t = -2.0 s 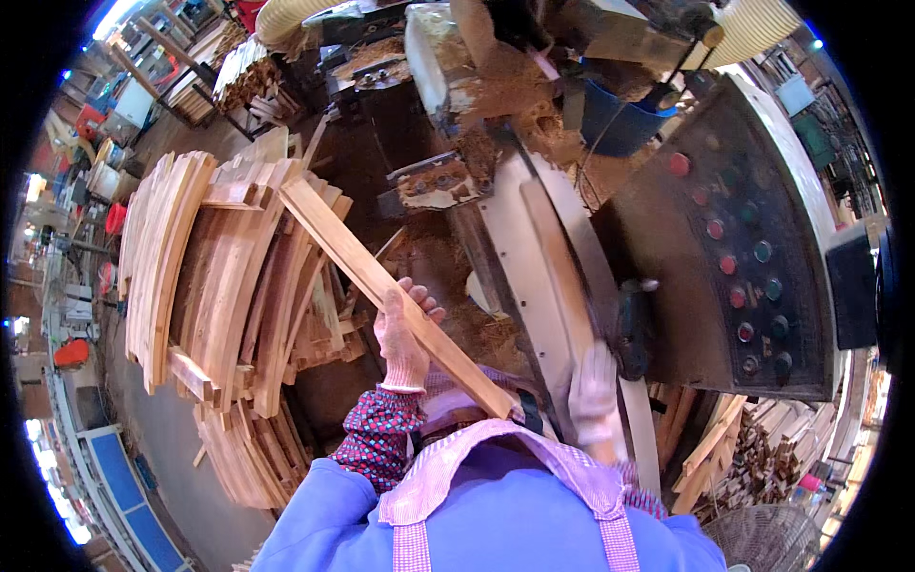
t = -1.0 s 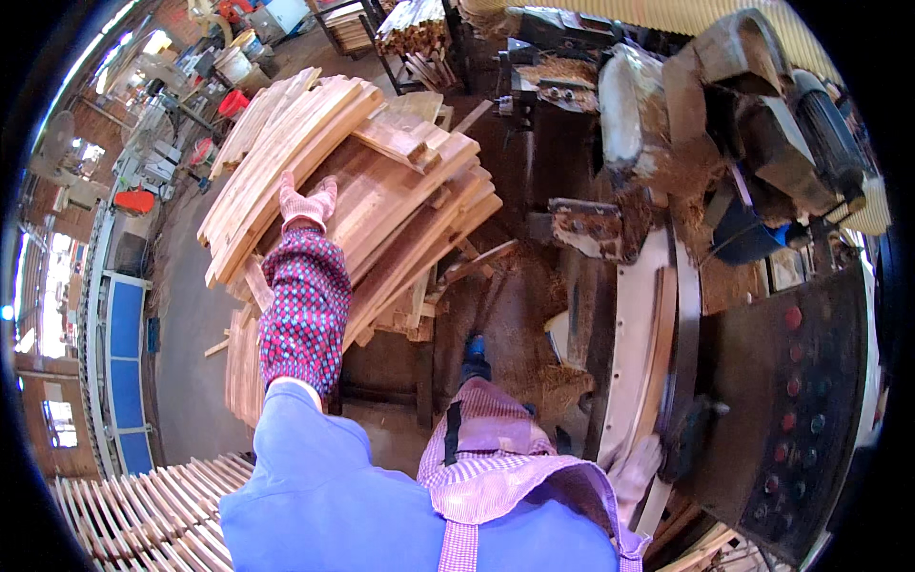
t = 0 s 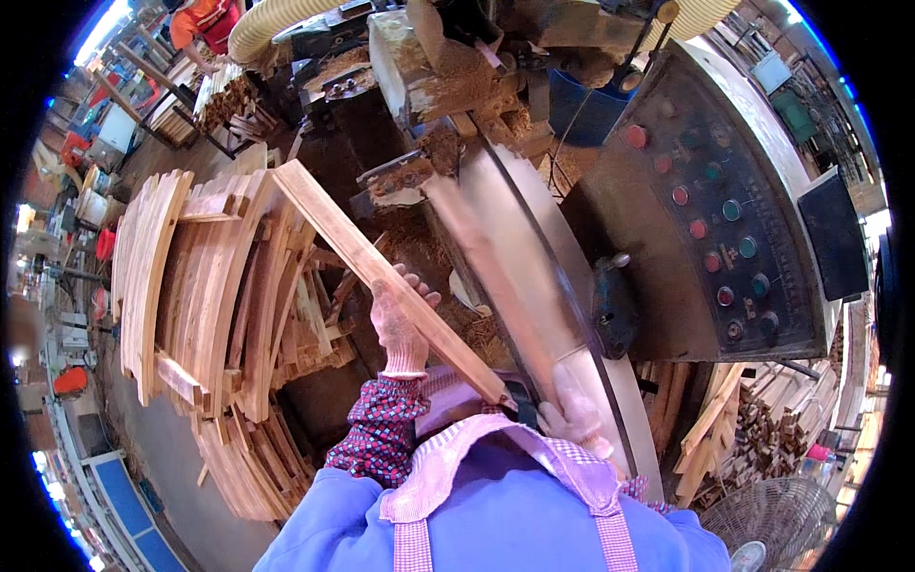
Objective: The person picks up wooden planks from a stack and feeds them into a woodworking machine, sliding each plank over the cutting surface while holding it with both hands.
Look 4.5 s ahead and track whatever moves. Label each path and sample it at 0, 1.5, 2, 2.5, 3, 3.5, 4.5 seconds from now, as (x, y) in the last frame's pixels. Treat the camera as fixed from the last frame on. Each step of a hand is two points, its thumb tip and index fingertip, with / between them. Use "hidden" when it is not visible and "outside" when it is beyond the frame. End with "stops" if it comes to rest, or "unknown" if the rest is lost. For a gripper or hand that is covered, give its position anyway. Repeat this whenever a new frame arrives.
curved wooden plank: (393, 283) (492, 152) (462, 136) hidden hidden hidden hidden
curved wooden plank: hidden (146, 270) (149, 308) (164, 389) (545, 298) (493, 164) hidden
curved wooden plank: hidden hidden hidden (163, 406) (436, 295) (384, 253) (497, 163)
curved wooden plank: (157, 279) (157, 279) (205, 291) (202, 272) stops
left hand: (371, 282)/(401, 268) (128, 285)/(126, 300) (149, 306)/(144, 314) (142, 381)/(149, 353) (405, 264)/(448, 267) (387, 250)/(396, 247) (146, 347)/(147, 343)
right hand: (542, 411)/(554, 374) (530, 201)/(529, 176) (442, 260)/(440, 235) (401, 376)/(387, 322) (555, 399)/(570, 366) (488, 205)/(493, 179) (518, 219)/(519, 193)

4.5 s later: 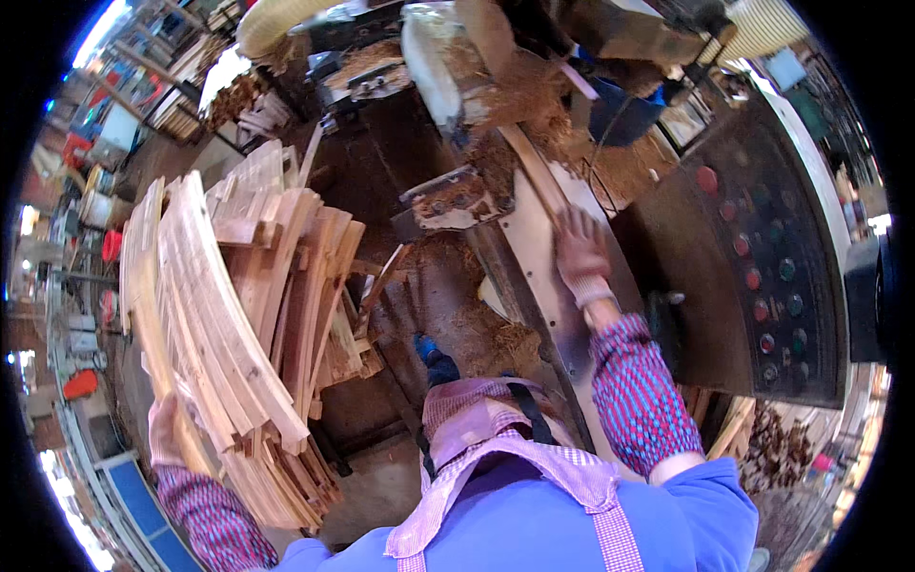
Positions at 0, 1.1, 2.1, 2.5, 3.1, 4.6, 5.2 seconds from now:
curved wooden plank: (157, 365) (535, 181) hidden hidden hidden hidden hidden
curved wooden plank: hidden (446, 300) (537, 185) (572, 185) hidden hidden hidden
curved wooden plank: hidden hidden (179, 336) (219, 377) (576, 279) hidden hidden
curved wooden plank: hidden hidden hidden (218, 389) (415, 265) (558, 225) (558, 225)
curved wooden plank: hidden hidden hidden hidden hidden (619, 402) (601, 303)
curved wooden plank: hidden hidden hidden hidden hidden (186, 303) (128, 358)
left hand: (163, 386)/(162, 377) (453, 319)/(465, 318) (173, 369)/(178, 363) (264, 404)/(262, 365) (459, 305)/(459, 296) (196, 346)/(205, 340) (148, 390)/(142, 346)
right hand: (561, 240)/(562, 212) (557, 246)/(555, 221) (552, 246)/(563, 219) (429, 397)/(409, 337) (600, 382)/(611, 359) (613, 499)/(634, 467) (585, 391)/(603, 362)

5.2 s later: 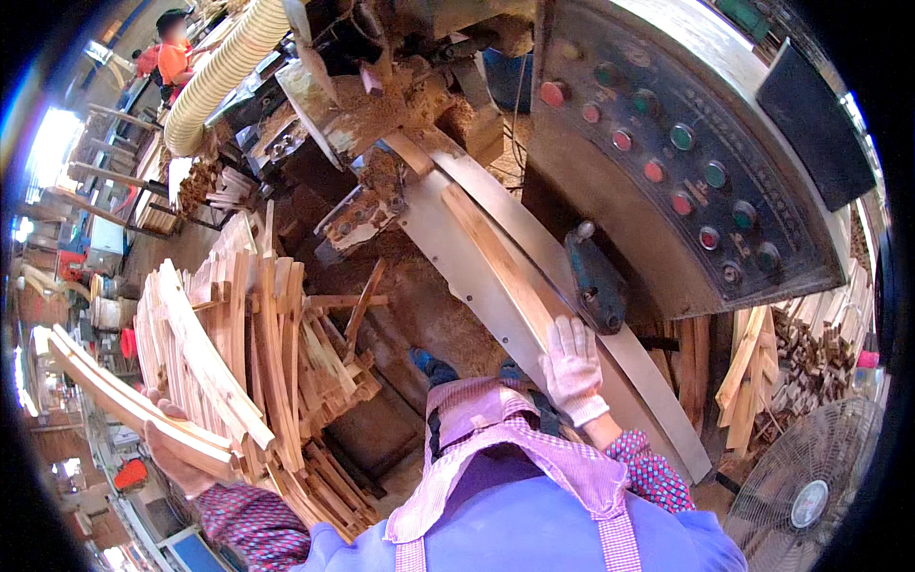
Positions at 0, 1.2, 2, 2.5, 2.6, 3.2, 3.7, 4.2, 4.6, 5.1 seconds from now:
curved wooden plank: (500, 265) (383, 151) hidden hidden hidden hidden hidden hidden hidden hidden
curved wooden plank: (140, 398) (475, 309) (385, 176) hidden hidden hidden hidden hidden hidden hidden
curved wooden plank: (129, 412) (344, 291) (365, 247) (470, 216) (449, 179) hidden hidden hidden hidden hidden
curved wooden plank: hidden (198, 372) (198, 372) (212, 378) (216, 374) (231, 346) (475, 244) (404, 191) hidden hidden
curved wooden plank: hidden hidden hidden hidden hidden (231, 359) (341, 304) (310, 280) (509, 283) (408, 202)
curved wooden plank: (207, 357) (207, 357) (207, 357) (207, 357) (207, 357) (207, 357) (207, 357) (207, 357) (216, 365) (239, 350)
left hand: (154, 415)/(151, 390) (384, 316)/(375, 309) (416, 309)/(382, 284) (210, 371)/(208, 367) (206, 370)/(212, 367) (281, 363)/(294, 345) (371, 317)/(384, 312) (391, 307)/(384, 297) (233, 350)/(207, 353) (256, 363)/(259, 343)
right hand: (543, 359)/(553, 324) (540, 389)/(548, 343) (451, 347)/(447, 291) (530, 295)/(537, 263) (495, 239)/(498, 211) (375, 420)/(351, 360) (543, 330)/(546, 297) (437, 344)/(427, 286) (570, 364)/(580, 328) (412, 251)/(402, 239)

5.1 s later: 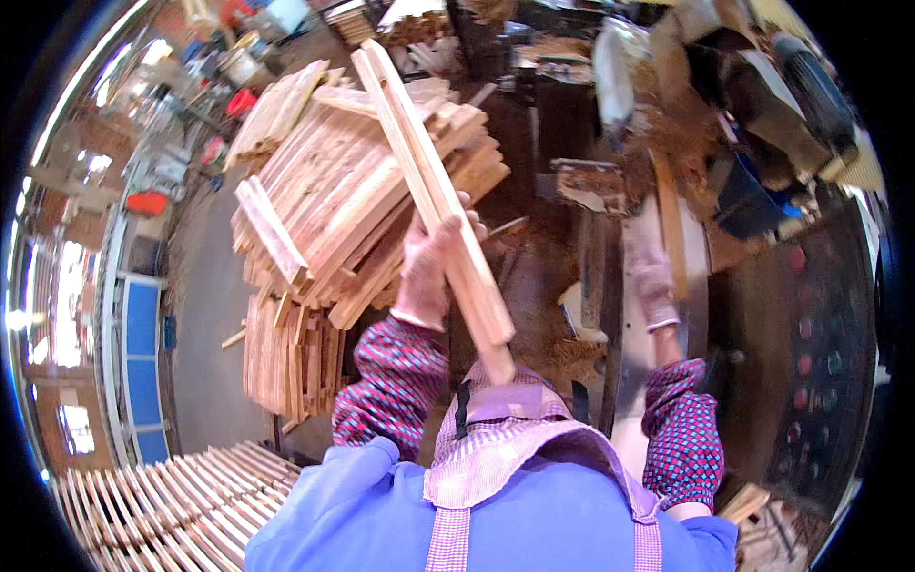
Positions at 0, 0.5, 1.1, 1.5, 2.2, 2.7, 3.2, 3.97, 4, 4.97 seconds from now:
curved wooden plank: (668, 222) (670, 173) hidden hidden hidden hidden hidden hidden hidden hidden
curved wooden plank: (436, 193) (653, 343) (664, 215) (661, 174) hidden hidden hidden hidden hidden hidden
curved wooden plank: (433, 219) (534, 233) (555, 222) (657, 313) (718, 199) (718, 199) hidden hidden hidden hidden
brush with pink handle: (716, 120) (716, 120) (716, 120) (716, 120) (723, 127) (758, 228) (726, 367) (719, 122) stops
curved wooden plank: (274, 227) (274, 227) (274, 227) (274, 227) (268, 235) (390, 244) (545, 247) (574, 219) (578, 226) (661, 215)
curved wooden plank: (265, 235) (265, 235) (265, 235) (265, 235) (252, 239) (381, 247) (559, 253) (579, 222) (580, 230) (574, 217)
left hand: (449, 220)/(451, 203) (551, 297)/(539, 244) (578, 272)/(559, 234) (335, 210)/(289, 180) (252, 251)/(260, 258) (358, 265)/(363, 251) (512, 269)/(516, 245) (576, 282)/(559, 240) (580, 288)/(564, 245) (594, 297)/(572, 256)
right hand: (622, 251)/(619, 235) (619, 442)/(652, 421) (644, 269)/(660, 242) (622, 429)/(659, 404) (688, 146)/(708, 126) (743, 261)/(751, 243) (724, 407)/(732, 390) (620, 293)/(610, 261) (599, 315)/(604, 276) (611, 279)/(624, 247)

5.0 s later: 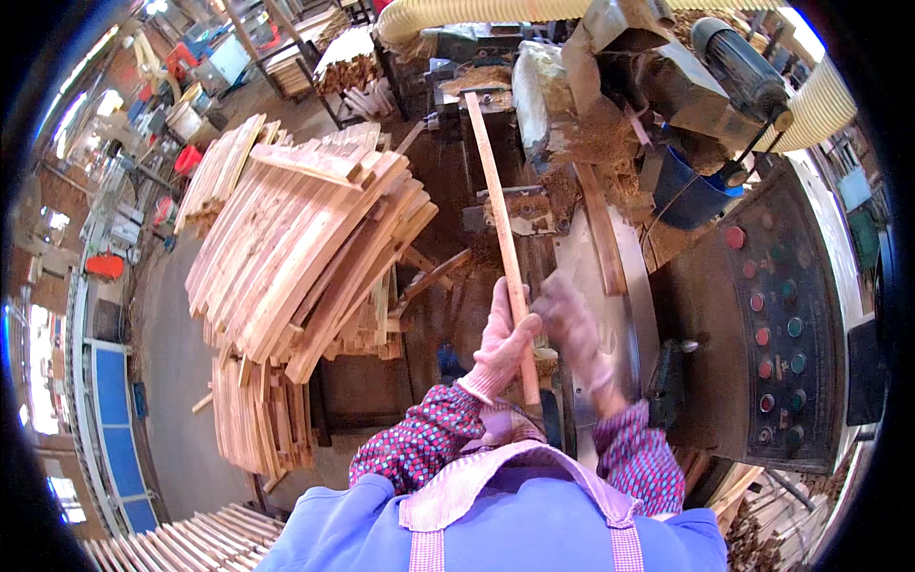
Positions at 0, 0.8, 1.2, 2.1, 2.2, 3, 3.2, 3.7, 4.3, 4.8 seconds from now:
curved wooden plank: (505, 246) (612, 233) (620, 218) hidden hidden hidden hidden hidden hidden hidden
curved wooden plank: (307, 159) (323, 161) (473, 227) (595, 217) (595, 217) hidden hidden hidden hidden hidden
curved wooden plank: (305, 170) (317, 171) (459, 232) (481, 242) (515, 252) (597, 216) (589, 221) hidden hidden hidden
curved wooden plank: hidden hidden hidden hidden hidden (374, 304) (406, 297) (614, 319) (586, 224) hidden
curved wooden plank: hidden hidden hidden hidden hidden (386, 317) (405, 305) (465, 280) (434, 259) (612, 297)
left hand: (537, 320)/(514, 282) (328, 157)/(329, 165) (466, 276)/(451, 230) (523, 331)/(490, 278) (532, 329)/(507, 280) (380, 295)/(389, 283) (468, 322)/(470, 311) (481, 273)/(494, 279) (472, 277)/(484, 281) (303, 226)/(321, 224)
right hand: (557, 299)/(567, 266) (613, 295)/(626, 276) (480, 332)/(503, 276) (536, 311)/(544, 273) (522, 367)/(541, 316) (602, 256)/(609, 233) (527, 365)/(524, 314) (617, 373)/(629, 346) (507, 353)/(509, 294) (604, 383)/(624, 360)

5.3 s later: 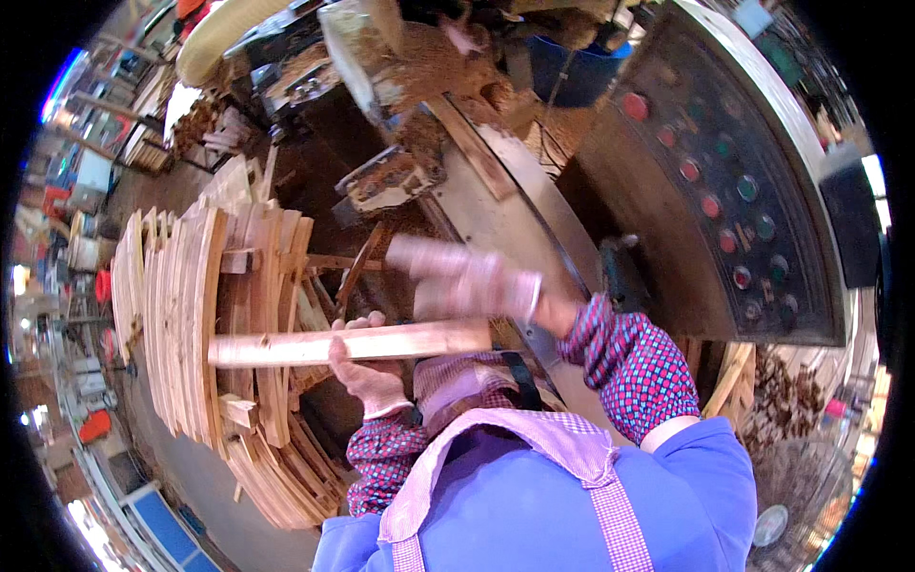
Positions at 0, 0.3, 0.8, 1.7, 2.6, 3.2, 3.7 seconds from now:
curved wooden plank: (350, 340) (472, 283) (482, 143) hidden hidden hidden hidden
curved wooden plank: (350, 353) (389, 277) (390, 313) (502, 190) hidden hidden hidden
curved wooden plank: hidden hidden hidden hidden (538, 273) (453, 152) hidden
curved wooden plank: hidden hidden hidden hidden (397, 290) (355, 271) (502, 192)
left hand: (331, 340)/(342, 319) (380, 284)/(406, 270) (371, 293)/(392, 286) (191, 318)/(198, 306) (409, 292)/(417, 278) (395, 284)/(395, 267) (256, 332)/(272, 322)
right hand: (421, 307)/(409, 246) (527, 375)/(535, 332) (494, 188)/(494, 172) (543, 271)/(550, 240) (574, 375)/(586, 344) (459, 354)/(447, 289) (551, 282)/(554, 249)

